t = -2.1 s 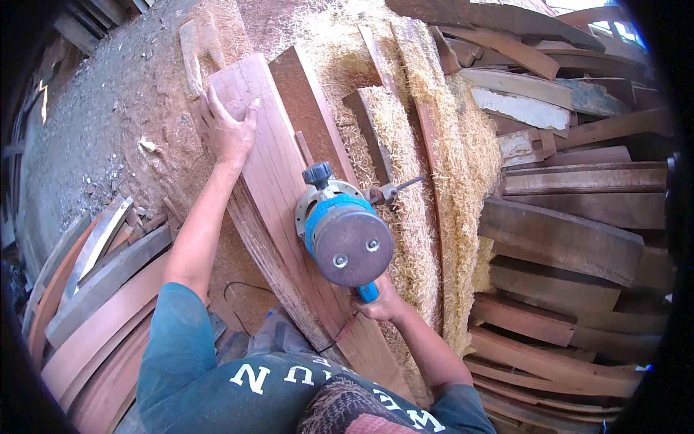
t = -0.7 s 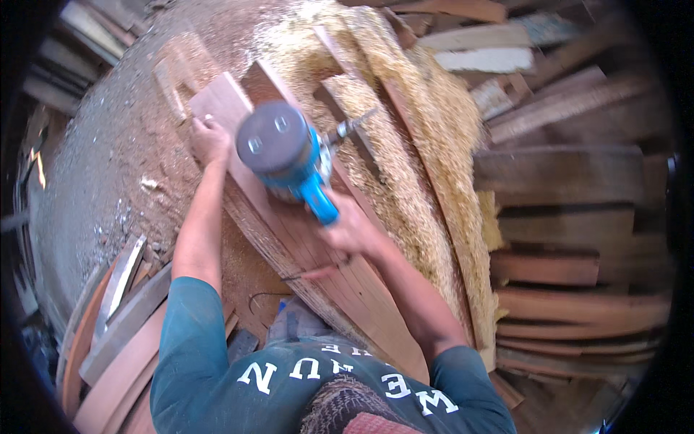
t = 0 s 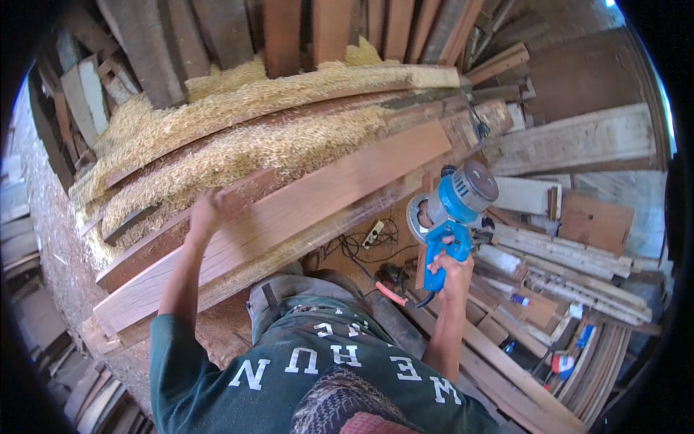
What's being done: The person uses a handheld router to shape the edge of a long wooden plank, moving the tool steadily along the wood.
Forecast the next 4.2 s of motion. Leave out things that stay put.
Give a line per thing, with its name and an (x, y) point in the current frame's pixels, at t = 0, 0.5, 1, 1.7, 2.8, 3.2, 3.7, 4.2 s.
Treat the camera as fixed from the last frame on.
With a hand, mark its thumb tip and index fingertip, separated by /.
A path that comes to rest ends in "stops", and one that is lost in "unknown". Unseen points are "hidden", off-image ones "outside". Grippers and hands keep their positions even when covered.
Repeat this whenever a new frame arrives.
blue handheld router: (453, 212) (430, 289) (421, 292) (424, 278) (451, 232) (421, 218) (403, 220) (424, 210)
long reddish wooden plank: (271, 218) (288, 199) (284, 193) (318, 213) (309, 224) (318, 225) stops
left hand: (223, 194)/(217, 189) (257, 256)/(248, 197) (252, 250)/(250, 193) (310, 246)/(313, 196) (282, 247)/(270, 211) (299, 232)/(291, 211) stops
right hand: (440, 255)/(447, 241) (426, 310)/(428, 302) (418, 314)/(419, 307) (420, 301)/(421, 293) (435, 262)/(439, 253) (377, 239)/(386, 234) (353, 233)/(365, 229) (376, 220)/(387, 217)

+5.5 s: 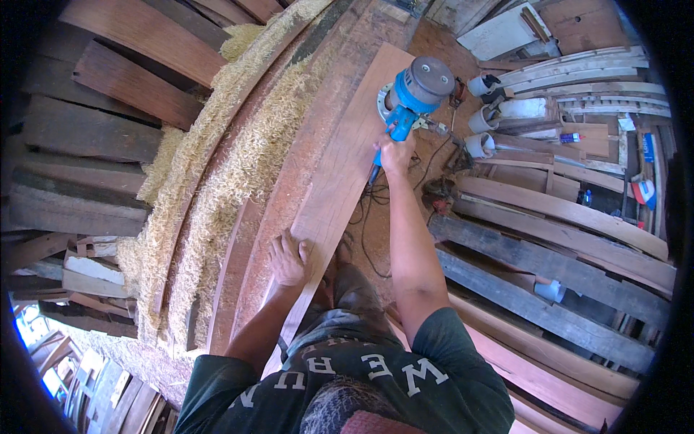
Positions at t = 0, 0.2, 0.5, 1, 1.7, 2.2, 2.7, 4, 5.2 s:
blue handheld router: (415, 94) (416, 91) (420, 86) (417, 83) (429, 55) (437, 42) (385, 154) (427, 62) (383, 159)
long reddish wooden plank: (322, 217) (321, 216) (322, 218) (320, 216) (324, 218) (324, 216) (318, 216) (320, 217) (305, 250)
left hand: (303, 244)/(284, 229) (302, 245)/(283, 230) (302, 244)/(284, 230) (303, 244)/(284, 229) (303, 246)/(284, 232) (302, 245)/(282, 231) (301, 246)/(283, 231) (301, 244)/(283, 230) (284, 270)/(272, 257)
right hand: (382, 135)/(389, 125) (382, 132)/(390, 122) (386, 126)/(393, 116) (391, 127)/(397, 118) (407, 86)/(410, 80) (414, 65)/(417, 61) (352, 198)/(359, 188) (405, 98)/(407, 89) (343, 207)/(352, 196)

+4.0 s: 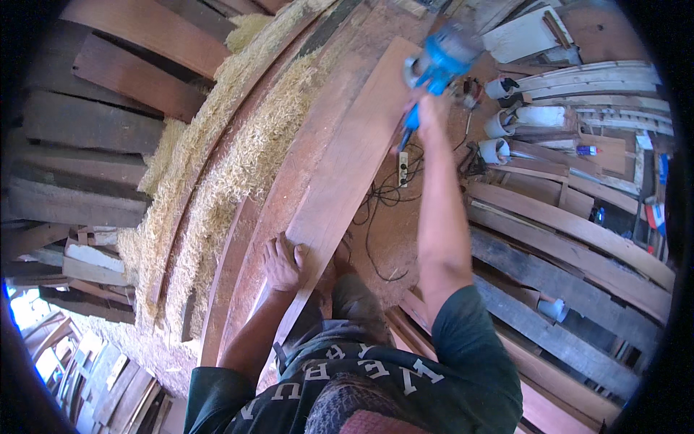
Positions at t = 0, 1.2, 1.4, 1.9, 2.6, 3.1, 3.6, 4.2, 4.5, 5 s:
blue handheld router: (442, 60) (388, 164) (397, 144) (427, 77) (325, 272) (342, 249) (354, 231) (371, 191) (411, 129) (337, 243)
long reddish wooden plank: (320, 220) (302, 254) (303, 252) (305, 250) (295, 262) (296, 259) (297, 260) (298, 259) (305, 253) (295, 255)
left hand: (298, 247)/(280, 231) (280, 273)/(268, 258) (281, 273)/(268, 258) (280, 273)/(269, 260) (281, 269)/(271, 260) stops
right hand: (416, 97)/(420, 88) (343, 213)/(353, 202) (354, 192)/(363, 181) (393, 118)/(399, 112) (284, 313)/(297, 302) (297, 293)/(309, 285) (304, 278)/(317, 266) (325, 238)/(338, 227) (365, 170)/(375, 161) (294, 295)/(306, 281)

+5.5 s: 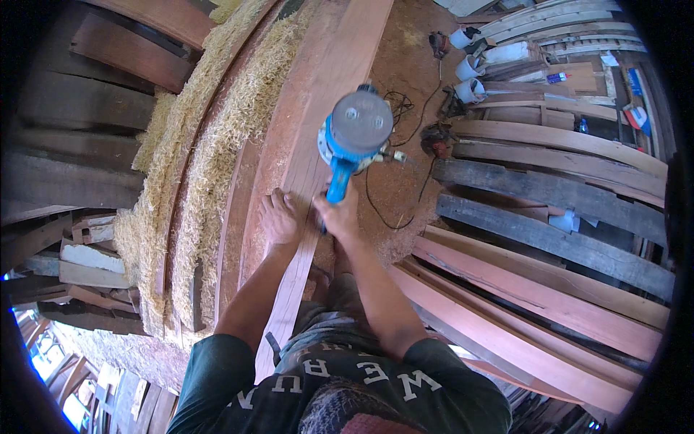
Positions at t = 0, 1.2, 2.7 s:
blue handheld router: (355, 132) (342, 165) outside
long reddish wooden plank: (307, 179) (302, 183) (310, 150)
left hand: (288, 197)/(277, 190) (285, 198)/(276, 192) (280, 209)/(265, 201)
right hand: (317, 196)/(328, 182) (306, 223)/(316, 205) (382, 10)/(386, 5)

